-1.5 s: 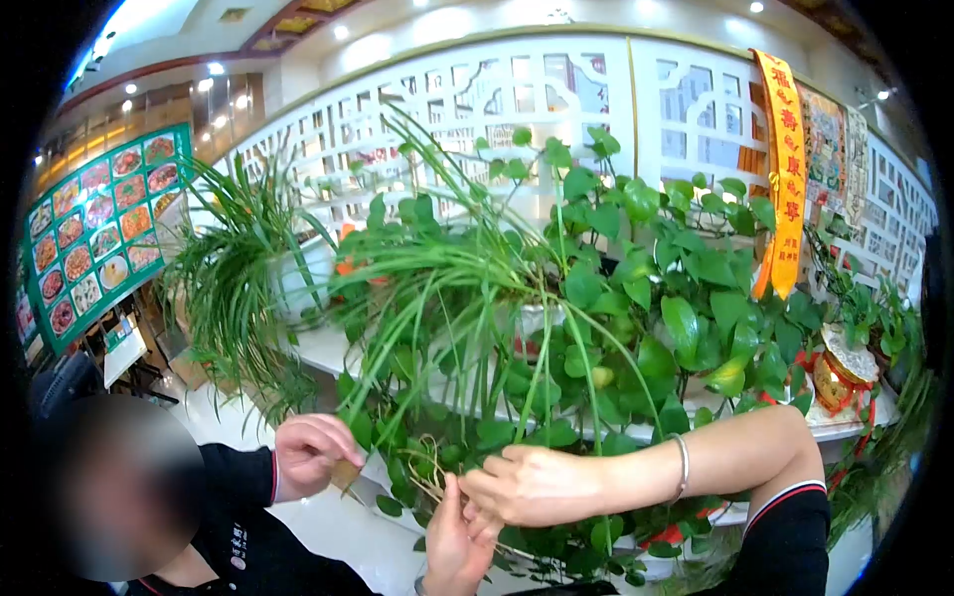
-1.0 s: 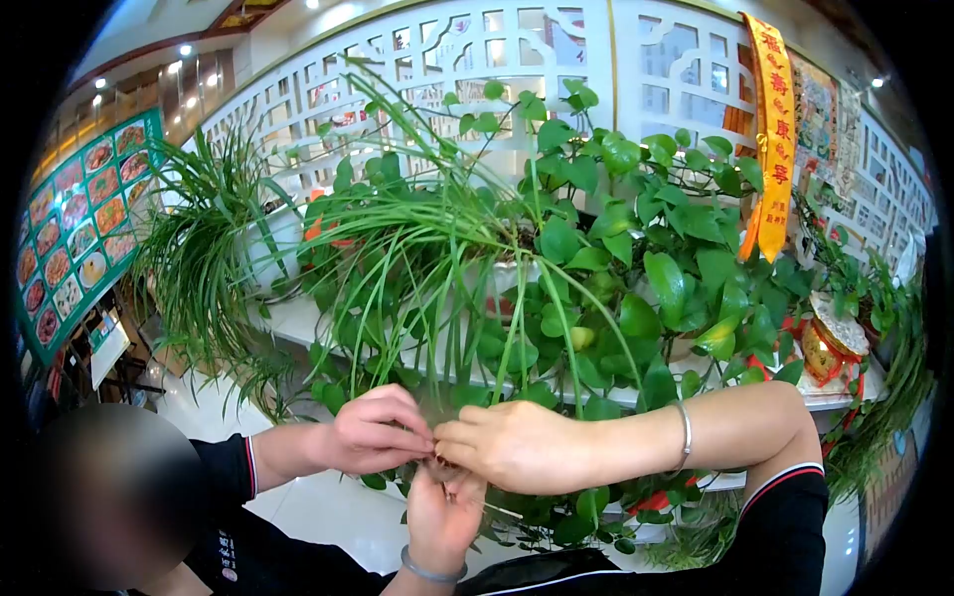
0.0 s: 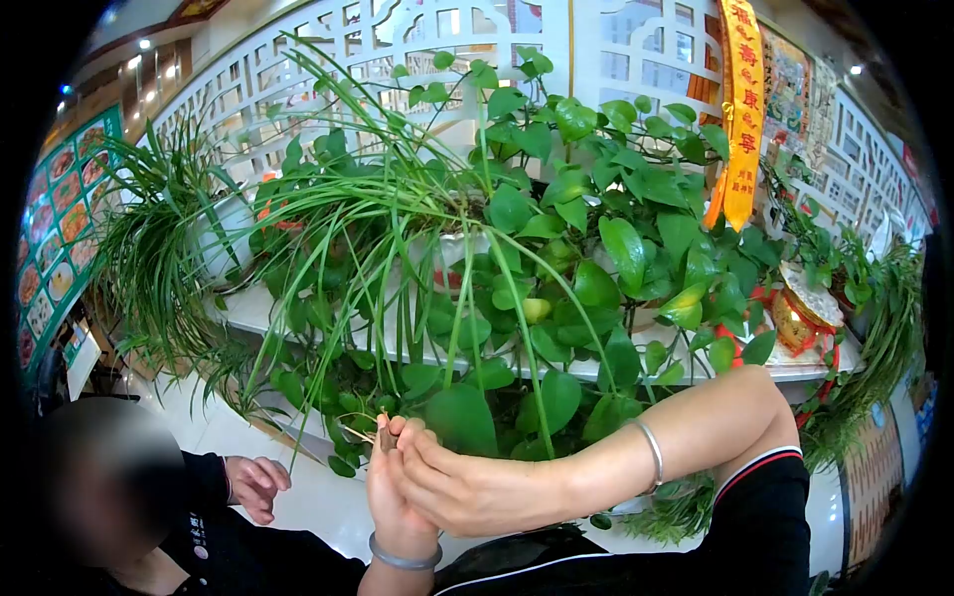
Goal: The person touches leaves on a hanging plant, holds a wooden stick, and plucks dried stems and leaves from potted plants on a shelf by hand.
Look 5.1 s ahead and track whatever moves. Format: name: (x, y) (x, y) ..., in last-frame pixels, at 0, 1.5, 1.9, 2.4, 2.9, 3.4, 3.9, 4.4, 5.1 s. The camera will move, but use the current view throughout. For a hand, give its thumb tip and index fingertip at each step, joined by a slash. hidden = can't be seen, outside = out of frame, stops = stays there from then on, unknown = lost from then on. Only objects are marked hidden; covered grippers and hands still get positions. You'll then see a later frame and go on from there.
bundle of dried stems and leaves: (376, 435) (413, 401) (403, 400) (421, 402) (449, 398) (474, 353) (474, 355) (463, 362) (469, 367)
left hand: (377, 423)/(393, 432) (390, 409)/(423, 402) (397, 402)/(423, 403) (411, 405)/(439, 408) (473, 397)/(486, 378) (505, 344)/(507, 328) (504, 344)/(510, 327) (499, 353)/(509, 335) (504, 353)/(516, 335)
right hand: (446, 498)/(426, 462) (505, 467)/(503, 432) (548, 350)/(534, 305) (501, 381)/(510, 312) (533, 350)/(537, 314) (539, 359)/(536, 330) (524, 276)/(522, 277) (505, 287)/(520, 275) (544, 284)/(549, 279)

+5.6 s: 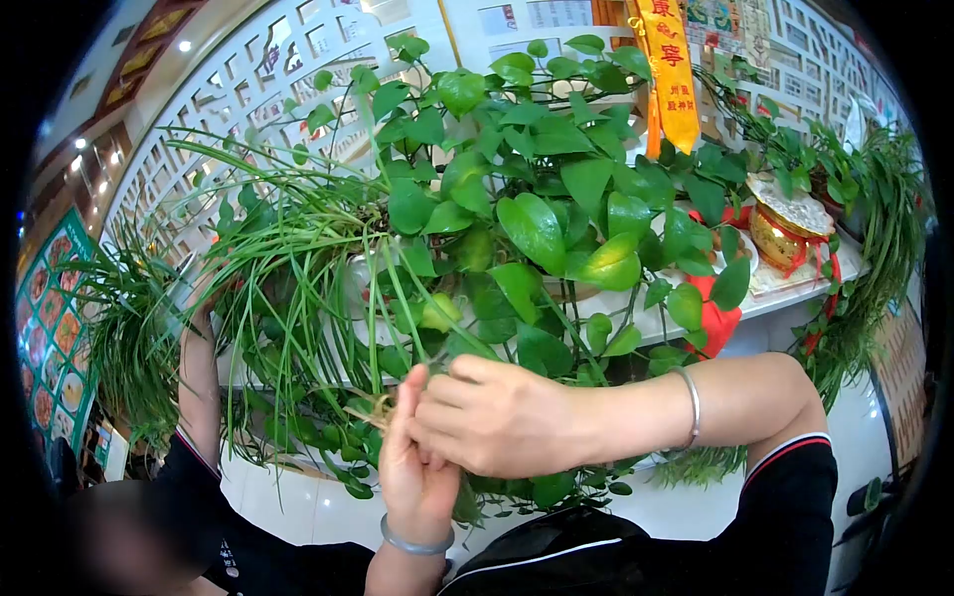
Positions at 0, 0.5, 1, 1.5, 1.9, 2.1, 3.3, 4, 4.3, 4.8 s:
bundle of dried stems and leaves: (379, 414) (368, 433) (379, 415) (372, 419) (370, 421) (370, 419) (364, 423) (365, 419) (350, 411) (336, 429)
left hand: (390, 395)/(419, 375) (370, 416)/(390, 399) (377, 409)/(395, 390) (371, 416)/(388, 397) (370, 420)/(387, 401) (370, 419)/(388, 403) (366, 420)/(382, 401) (368, 417)/(386, 400) (359, 397)/(374, 377) (347, 426)/(362, 403)
right hand: (450, 422)/(438, 405) (458, 250)/(453, 246) (452, 176)/(444, 172) (418, 201)/(415, 200) (426, 195)/(419, 193) (421, 200)/(428, 204) (418, 213)/(437, 210) (419, 189)/(433, 199) (404, 162)/(418, 176) (334, 393)/(351, 382)

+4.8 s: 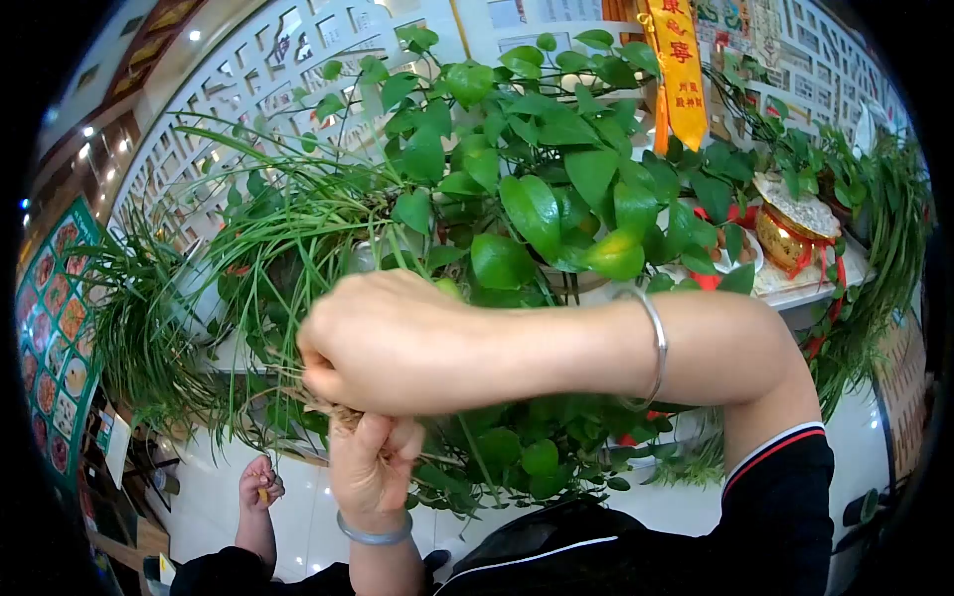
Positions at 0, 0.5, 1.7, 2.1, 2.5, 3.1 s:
bundle of dried stems and leaves: (334, 408) (331, 431) (306, 434) (323, 412) (333, 408) (342, 401)
left hand: (345, 406)/(361, 384) (324, 405)/(354, 406) (314, 417)/(328, 411) (331, 404)/(365, 403) (333, 386)/(355, 417) (345, 386)/(360, 376)
right hand: (333, 373)/(350, 362) (384, 443)/(385, 430) (391, 124)/(390, 123) (396, 459)/(373, 436) (440, 358)/(408, 338) (478, 167)/(461, 153)

